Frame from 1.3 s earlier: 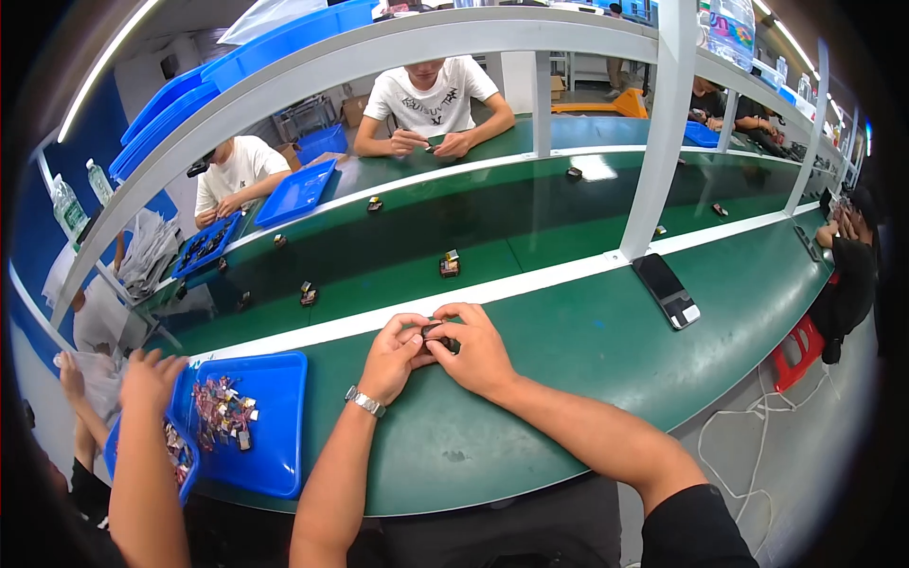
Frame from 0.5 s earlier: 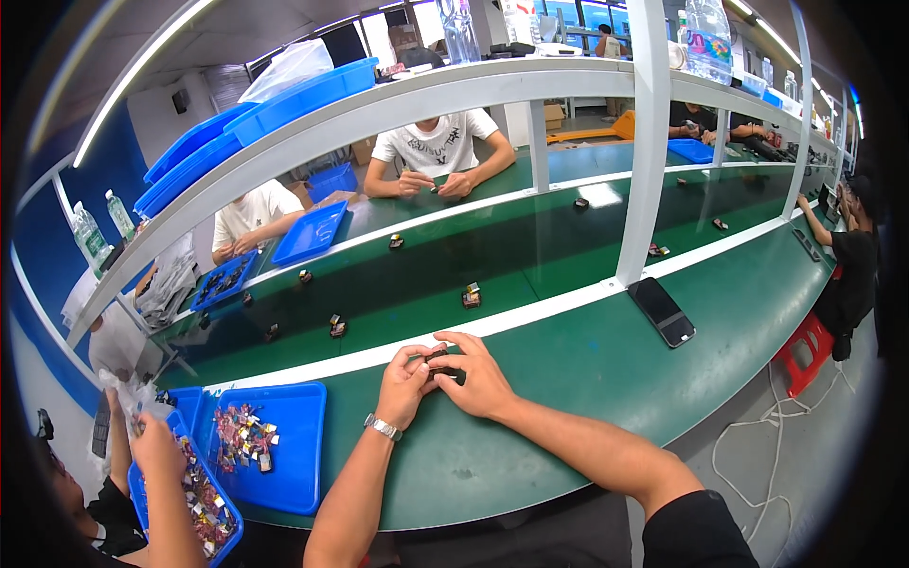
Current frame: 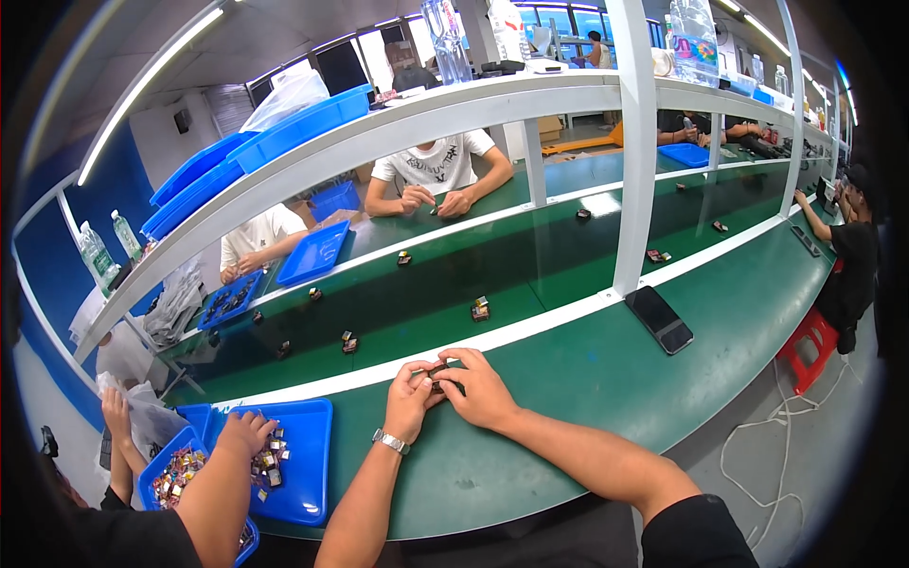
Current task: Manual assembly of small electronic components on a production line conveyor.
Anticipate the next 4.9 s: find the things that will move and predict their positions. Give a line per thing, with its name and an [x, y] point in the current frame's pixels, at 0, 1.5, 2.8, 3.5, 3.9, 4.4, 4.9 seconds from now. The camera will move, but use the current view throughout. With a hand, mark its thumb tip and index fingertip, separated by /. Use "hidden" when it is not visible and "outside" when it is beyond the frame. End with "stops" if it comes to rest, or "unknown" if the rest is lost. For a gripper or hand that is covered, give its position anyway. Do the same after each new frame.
small black electronic module with battery and wires: [442, 378] [438, 376] [561, 283] [588, 274] stops
small black electronic module with battery and wires: [480, 310] [480, 310] [480, 310] [438, 394] [428, 388] [423, 382] [431, 385]
right hand: [447, 385]/[439, 376] [448, 383]/[442, 374] [560, 288]/[566, 269] [458, 393]/[438, 355] [457, 384]/[441, 365] [454, 382]/[449, 376] [456, 382]/[455, 379]

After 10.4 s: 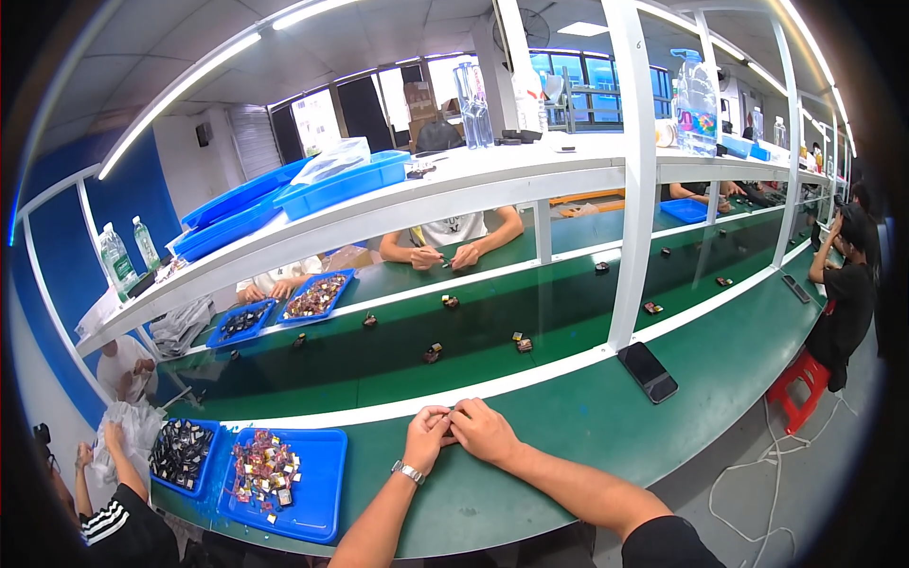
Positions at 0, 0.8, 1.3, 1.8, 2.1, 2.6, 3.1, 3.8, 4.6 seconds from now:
small black electronic module with battery and wires: [452, 417] [543, 326] [582, 323] stops
small black electronic module with battery and wires: [523, 342] [523, 342] [535, 339] [447, 436] [449, 423] [451, 422] [454, 424] stops
right hand: [456, 426]/[456, 420] [572, 314]/[576, 315] [538, 344]/[555, 329] [469, 434]/[446, 408] [462, 422]/[454, 409] [462, 428]/[459, 423] stops

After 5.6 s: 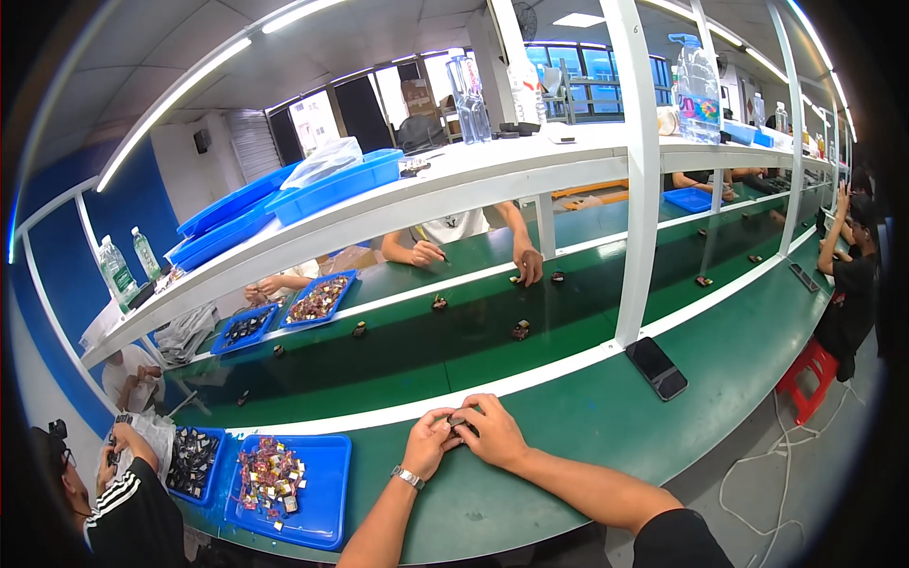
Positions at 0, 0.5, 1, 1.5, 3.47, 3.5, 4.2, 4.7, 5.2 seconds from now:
small black electronic module with battery and wires: [459, 423] [447, 426] [453, 426] [464, 427] [536, 344] stops
small black electronic module with battery and wires: [521, 329] [521, 329] [521, 329] [521, 329] [540, 314] [532, 319] [429, 423] [434, 420] [438, 421]
right hand: [462, 429]/[460, 419] [462, 429]/[462, 421] [464, 428]/[466, 422] [463, 423]/[465, 412] [537, 331]/[548, 313] [527, 335]/[538, 316] [475, 412]/[459, 400] [471, 428]/[469, 421] [469, 427]/[467, 424]

